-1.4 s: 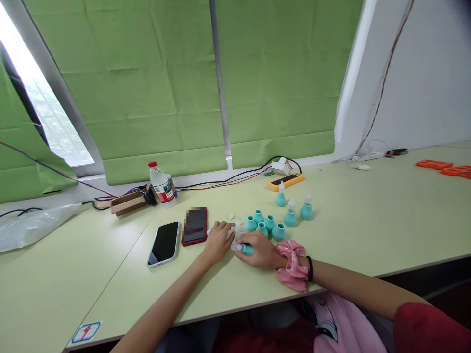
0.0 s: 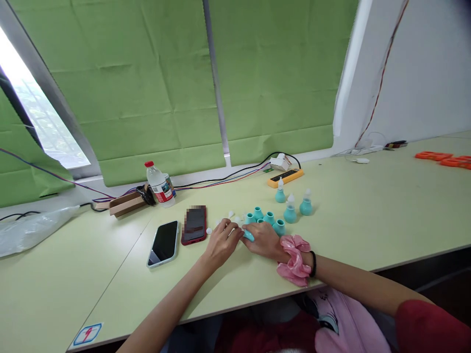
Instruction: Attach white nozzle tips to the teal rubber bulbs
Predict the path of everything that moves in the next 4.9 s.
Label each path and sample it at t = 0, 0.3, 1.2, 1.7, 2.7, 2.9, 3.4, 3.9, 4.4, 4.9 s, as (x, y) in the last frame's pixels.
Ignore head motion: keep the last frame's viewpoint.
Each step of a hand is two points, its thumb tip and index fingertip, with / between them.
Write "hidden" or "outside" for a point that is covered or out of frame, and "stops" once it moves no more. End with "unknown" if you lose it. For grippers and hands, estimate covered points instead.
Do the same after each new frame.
teal rubber bulb: (249, 236) (249, 236) (248, 237) (246, 253) (244, 247) (242, 246) (248, 242) (265, 199) (267, 204) (267, 205)
white nozzle tip: (241, 230) (241, 228) (239, 230) (237, 253) hidden hidden hidden hidden hidden hidden
left hand: (240, 234)/(242, 234) (240, 233)/(242, 234) (225, 221)/(227, 221) (227, 227)/(231, 224) (238, 234)/(234, 249) (237, 231)/(230, 251) (232, 227)/(230, 238) (245, 242)/(244, 221) (251, 247)/(248, 221) (250, 246)/(249, 222)

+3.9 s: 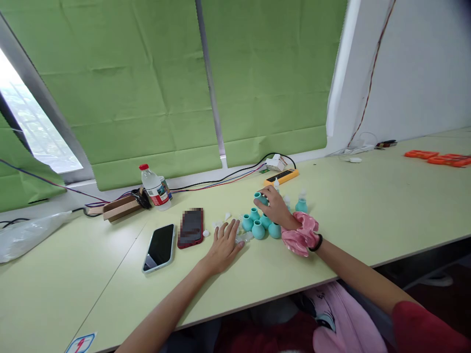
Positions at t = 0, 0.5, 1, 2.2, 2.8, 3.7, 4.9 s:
teal rubber bulb: (261, 200) (264, 205) (264, 206) (267, 209) stops
teal rubber bulb: hidden hidden hidden hidden (278, 209) (255, 191) (243, 246)
white nozzle tip: (286, 200) (286, 200) (286, 200) hidden hidden (243, 178) (230, 238)
left hand: (242, 243)/(241, 223) (248, 249)/(245, 222) (247, 247)/(246, 223) (235, 235)/(231, 218) (231, 233)/(229, 218) (231, 229)/(231, 215) (223, 222)/(218, 240)

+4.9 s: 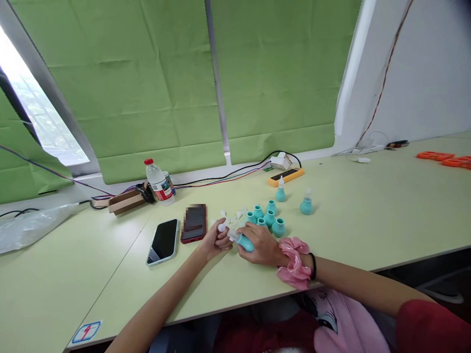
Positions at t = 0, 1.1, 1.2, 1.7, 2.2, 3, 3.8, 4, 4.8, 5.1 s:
teal rubber bulb: (246, 243) (249, 239) (247, 240) (247, 240) (248, 240) (249, 239) (248, 240) (248, 239) (246, 235) (252, 223)
white nozzle tip: (233, 235) (239, 228) (238, 231) (239, 229) (239, 229) (240, 228) (238, 229) (238, 229) (236, 228) (244, 214)
left hand: (226, 219)/(220, 237) (235, 226)/(235, 239) (235, 227)/(234, 238) (235, 226)/(234, 238) (236, 228)/(237, 235) (236, 229)/(238, 237) (234, 230)/(234, 242) (234, 230)/(235, 240) (231, 234)/(227, 244) (229, 233)/(227, 243)
right hand: (240, 244)/(236, 234) (241, 234)/(241, 232) (241, 235)/(240, 233) (241, 236)/(241, 235) (242, 234)/(242, 234) (243, 235)/(243, 233) (242, 235)/(241, 234) (242, 235)/(240, 233) (241, 236)/(238, 228) (246, 224)/(243, 215)

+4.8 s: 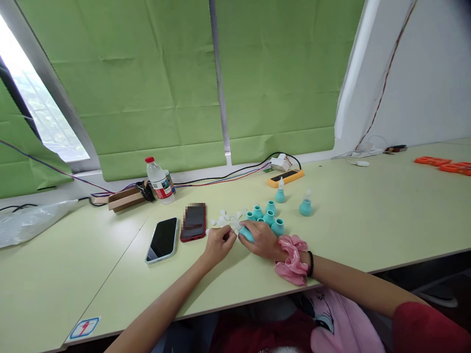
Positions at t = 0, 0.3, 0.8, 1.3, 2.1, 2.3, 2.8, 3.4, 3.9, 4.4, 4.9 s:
teal rubber bulb: (247, 234) (252, 222) (249, 235) (244, 242) (257, 227) (268, 209) (284, 210) stops
teal rubber bulb: (305, 208) (305, 208) (305, 208) (305, 208) (305, 208) (305, 208) hidden hidden (301, 209) (291, 196) (262, 226)
white nozzle tip: (236, 227) (245, 213) (240, 228) (236, 238) hidden hidden hidden hidden hidden hidden hidden
white nozzle tip: (307, 195) (307, 195) (307, 195) (307, 195) (307, 195) (307, 195) hidden hidden (293, 193) (293, 184) (252, 220)
left hand: (232, 232)/(227, 243) (229, 232)/(227, 242) (226, 223)/(229, 231) (240, 230)/(229, 242) (236, 228)/(230, 227) (238, 231)/(235, 220) (236, 231)/(240, 222) (238, 234)/(239, 221) (239, 234)/(239, 222) (238, 230)/(237, 217) (234, 226)/(238, 220)
right hand: (241, 235)/(238, 227) (247, 223)/(244, 214) (242, 236)/(243, 234) (238, 245)/(239, 242) (249, 230)/(247, 225) (262, 209)/(261, 207) (277, 204)/(284, 205) (281, 189)/(283, 184) (295, 198)/(289, 189) (292, 187)/(295, 185) (252, 226)/(250, 215)

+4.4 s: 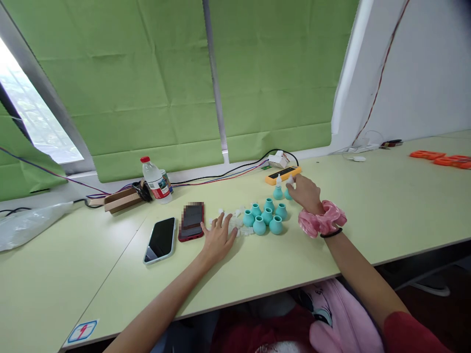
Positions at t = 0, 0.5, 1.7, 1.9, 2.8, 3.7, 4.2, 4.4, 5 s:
teal rubber bulb: (288, 193) (260, 224) (246, 239) (247, 238) (252, 251) (250, 249) (250, 248) (250, 248) (236, 267)
white nozzle tip: (291, 181) (250, 218) (239, 232) (239, 232) (242, 231) (243, 229) (245, 227) (243, 229) (228, 269)
left hand: (236, 229)/(235, 216) (231, 224)/(236, 219) (228, 226)/(231, 224) (228, 226)/(231, 226) (240, 232)/(242, 235) (239, 234)/(240, 235) (232, 229)/(233, 231) (232, 229)/(234, 232) (221, 220)/(229, 220)
right hand: (290, 184)/(293, 182) (250, 224)/(248, 214) (240, 241)/(241, 241) (241, 241)/(241, 241) (242, 238)/(235, 239) (240, 235)/(237, 238) (242, 235)/(243, 237) (242, 238)/(241, 241) (231, 275)/(225, 268)

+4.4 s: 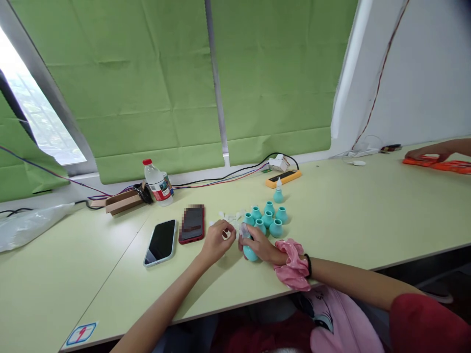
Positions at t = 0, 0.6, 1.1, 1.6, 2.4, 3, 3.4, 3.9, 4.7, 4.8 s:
teal rubber bulb: (250, 251) (237, 270) (241, 256) (241, 251) (242, 248) (241, 246) (240, 253) (241, 246) (269, 211) (289, 187)
white nozzle tip: (244, 231) (229, 271) (234, 252) (234, 246) (231, 242) (234, 243) hidden hidden hidden hidden
left hand: (233, 231)/(235, 235) (222, 223)/(230, 223) (214, 215)/(224, 219) (196, 253)/(201, 252) (238, 238)/(231, 247) (235, 232)/(228, 243) (236, 231)/(234, 224) (235, 234)/(239, 222) (241, 240)/(242, 222) (239, 238)/(242, 223)
right hand: (242, 241)/(241, 244) (231, 278)/(226, 271) (231, 262)/(230, 261) (231, 256)/(231, 254) (235, 250)/(235, 250) (237, 249)/(237, 253) (235, 254)/(238, 254) (238, 247)/(240, 242) (259, 211)/(260, 205) (283, 185)/(283, 181)

